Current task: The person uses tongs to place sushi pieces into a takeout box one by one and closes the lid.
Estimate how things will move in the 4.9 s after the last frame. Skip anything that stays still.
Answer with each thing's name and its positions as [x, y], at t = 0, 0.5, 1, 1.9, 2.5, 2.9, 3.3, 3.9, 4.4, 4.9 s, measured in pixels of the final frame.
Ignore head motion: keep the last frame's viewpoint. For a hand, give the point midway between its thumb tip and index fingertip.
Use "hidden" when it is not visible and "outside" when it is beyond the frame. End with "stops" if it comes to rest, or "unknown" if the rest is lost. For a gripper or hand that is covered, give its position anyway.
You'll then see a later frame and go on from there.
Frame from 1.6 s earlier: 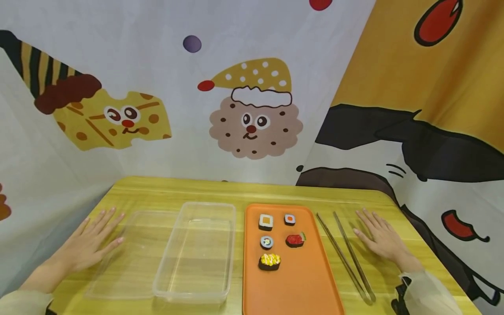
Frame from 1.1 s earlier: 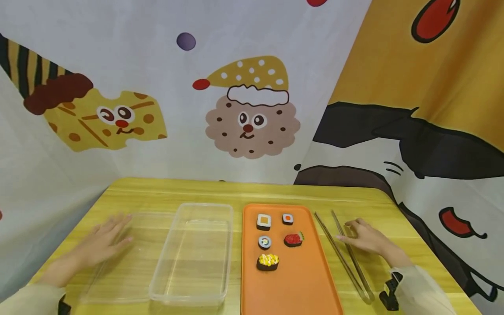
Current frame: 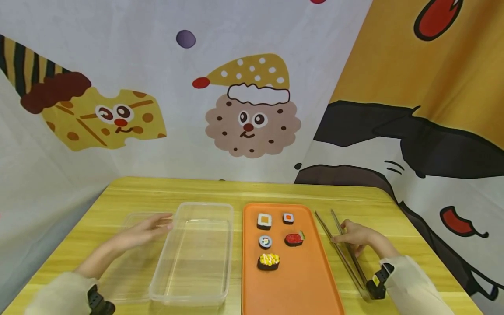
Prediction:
metal tongs: [346, 257] [345, 254] [347, 240] [323, 211] [315, 217] [312, 222] [309, 221] [307, 221] [304, 216] [301, 207]
large square sushi roll with yellow-orange center: [265, 221] [265, 221] [265, 221] [265, 221] [265, 221] [265, 221] [265, 221] [264, 220] [260, 213] [253, 202]
right hand: [338, 234] [339, 234] [338, 226] [312, 207] [301, 215] [297, 225] [295, 225] [292, 225] [289, 217] [284, 207]

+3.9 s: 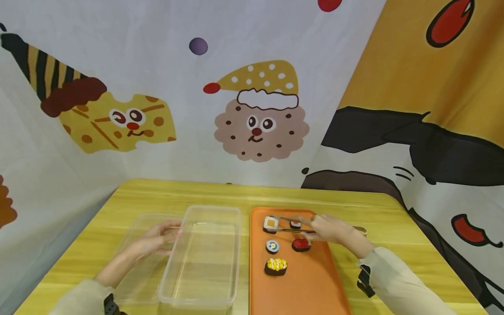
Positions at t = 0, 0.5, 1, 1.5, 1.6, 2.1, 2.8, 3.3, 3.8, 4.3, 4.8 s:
metal tongs: [315, 226] [312, 221] [309, 212] [289, 201] [284, 201] [252, 219] [239, 223] [239, 222] [244, 221] [262, 214] [301, 214]
large square sushi roll with yellow-orange center: [271, 224] [267, 217] [261, 206] [242, 198] [236, 199] [207, 224] [202, 232] [202, 232] [208, 233] stops
right hand: [300, 230] [297, 222] [292, 211] [273, 203] [267, 203] [235, 221] [226, 228] [226, 227] [229, 225] [248, 216] [287, 214]

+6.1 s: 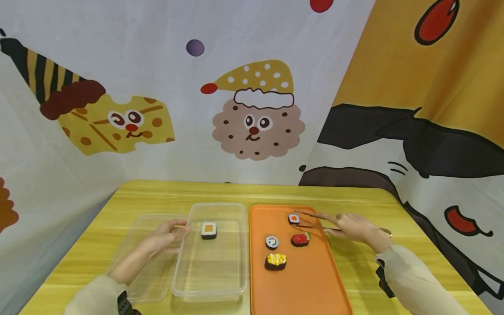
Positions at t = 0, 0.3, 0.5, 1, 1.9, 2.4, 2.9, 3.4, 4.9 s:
metal tongs: [339, 225] [339, 225] [339, 225] [338, 224] [338, 218] [330, 209] [314, 205] [292, 206] [252, 214]
small square sushi roll with red-orange center: [294, 219] [294, 218] [295, 218] [295, 216] [293, 210] [284, 202] [266, 202] [242, 208] [226, 229]
right hand: [324, 225] [322, 225] [322, 225] [322, 225] [320, 217] [313, 209] [297, 207] [273, 209] [247, 226]

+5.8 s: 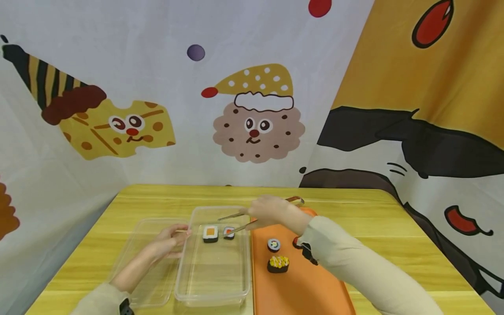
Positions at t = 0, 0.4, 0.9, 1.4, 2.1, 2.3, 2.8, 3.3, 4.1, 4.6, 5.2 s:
metal tongs: [261, 214] [277, 211] [303, 214] [321, 234] [321, 239] [320, 236] [313, 224] [309, 216] [279, 212] [256, 226] [247, 237]
round white sushi roll with swirl: [273, 245] [273, 245] [273, 245] [273, 245] [273, 242] [272, 236] [264, 222] [260, 212] [231, 214] [213, 235] [207, 253]
right hand: [245, 224] [260, 215] [286, 217] [304, 237] [304, 244] [302, 240] [296, 227] [292, 218] [263, 216] [243, 233] [234, 247]

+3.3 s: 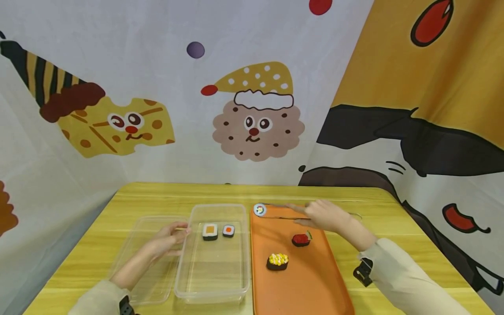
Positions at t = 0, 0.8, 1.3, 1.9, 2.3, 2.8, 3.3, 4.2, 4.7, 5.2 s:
metal tongs: [309, 214] [278, 209] [256, 223] [246, 235] [245, 234] [245, 234] [246, 234] [258, 226] [304, 216] [338, 234]
round white sushi roll with swirl: [260, 210] [231, 211] [213, 232] [207, 251] stops
right hand: [291, 216] [262, 214] [243, 231] [233, 245] [232, 246] [232, 245] [233, 245] [244, 232] [285, 219] [317, 236]

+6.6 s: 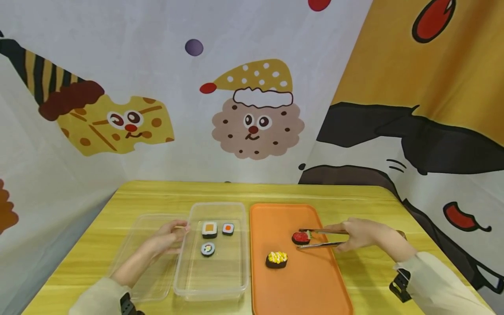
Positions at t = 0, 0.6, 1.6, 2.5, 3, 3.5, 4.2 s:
metal tongs: [349, 237] [351, 233] [316, 205] [277, 211] [265, 219] [254, 225] [256, 226]
red roe gunkan sushi: [301, 237] [304, 230] [269, 203] [232, 220] [227, 235] [226, 245] [227, 246]
right hand: [330, 241] [331, 236] [298, 208] [260, 219] [253, 233] [247, 240] [245, 239]

